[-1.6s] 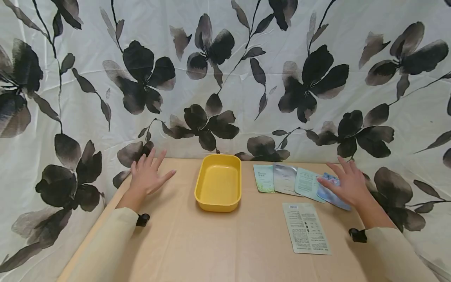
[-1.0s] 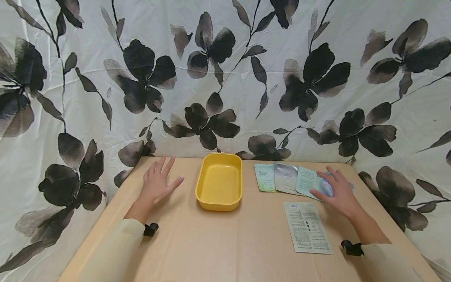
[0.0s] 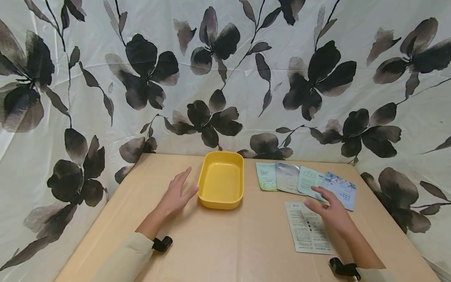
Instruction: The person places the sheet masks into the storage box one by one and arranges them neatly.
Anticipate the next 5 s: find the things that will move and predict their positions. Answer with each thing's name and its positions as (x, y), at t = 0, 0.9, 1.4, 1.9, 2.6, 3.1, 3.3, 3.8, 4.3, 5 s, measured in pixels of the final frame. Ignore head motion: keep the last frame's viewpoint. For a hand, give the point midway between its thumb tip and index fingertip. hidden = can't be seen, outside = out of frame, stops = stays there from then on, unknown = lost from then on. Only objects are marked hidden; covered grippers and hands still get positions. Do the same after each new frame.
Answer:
right hand: (309, 195) (308, 204) (309, 205) (309, 207) (308, 207) (307, 208) (307, 208) (311, 209) (309, 207) (305, 208)

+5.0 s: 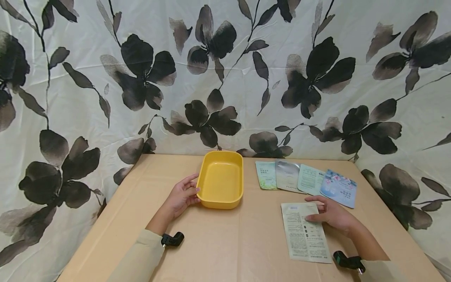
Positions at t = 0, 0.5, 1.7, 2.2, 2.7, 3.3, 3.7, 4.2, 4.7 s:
white sheet mask packet with printed text: (306, 232) (303, 231) (281, 218) (271, 212) (262, 202) (248, 194) (238, 188) (229, 180) (222, 176)
right hand: (305, 210) (301, 211) (285, 198) (276, 193) (268, 183) (253, 175) (243, 170) (235, 164) (228, 160)

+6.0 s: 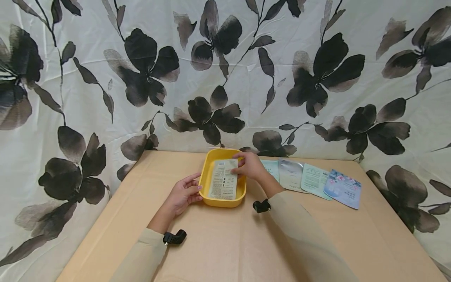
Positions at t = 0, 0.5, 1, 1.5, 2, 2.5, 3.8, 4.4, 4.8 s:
right hand: (230, 166) (232, 166) (235, 166) (238, 169) (248, 176) (257, 183) (290, 194) (311, 194) (323, 196)

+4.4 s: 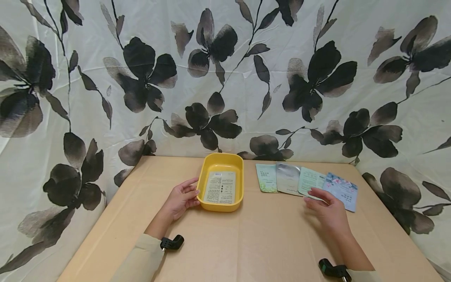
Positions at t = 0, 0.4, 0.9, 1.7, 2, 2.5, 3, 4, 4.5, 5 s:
right hand: (307, 196) (319, 198) (333, 193) (345, 186) (350, 184) (355, 185) (358, 187) (355, 189) stops

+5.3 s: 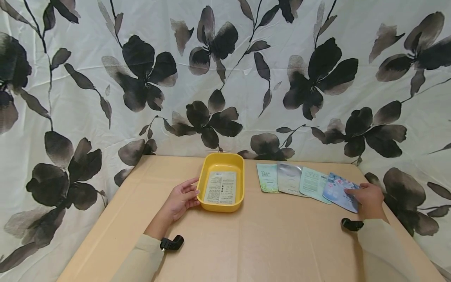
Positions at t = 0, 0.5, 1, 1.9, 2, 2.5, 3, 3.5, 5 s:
blue floral sheet mask packet: (342, 193) (341, 193) (341, 190) (339, 193) (338, 193) (338, 192) (340, 191) (336, 190) (323, 193)
right hand: (358, 189) (357, 187) (353, 186) (352, 191) (352, 192) (352, 189) (357, 184) (353, 181) (336, 184)

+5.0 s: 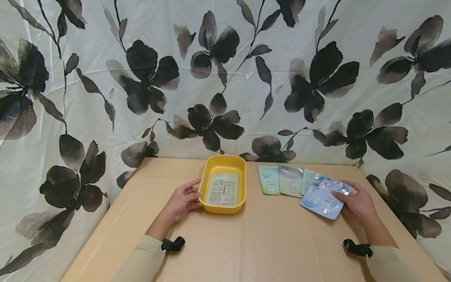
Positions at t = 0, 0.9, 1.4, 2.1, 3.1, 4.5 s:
blue floral sheet mask packet: (325, 197) (316, 201) (309, 203) (296, 203) (278, 198) (255, 191)
right hand: (338, 188) (325, 191) (318, 191) (305, 190) (286, 183) (262, 175)

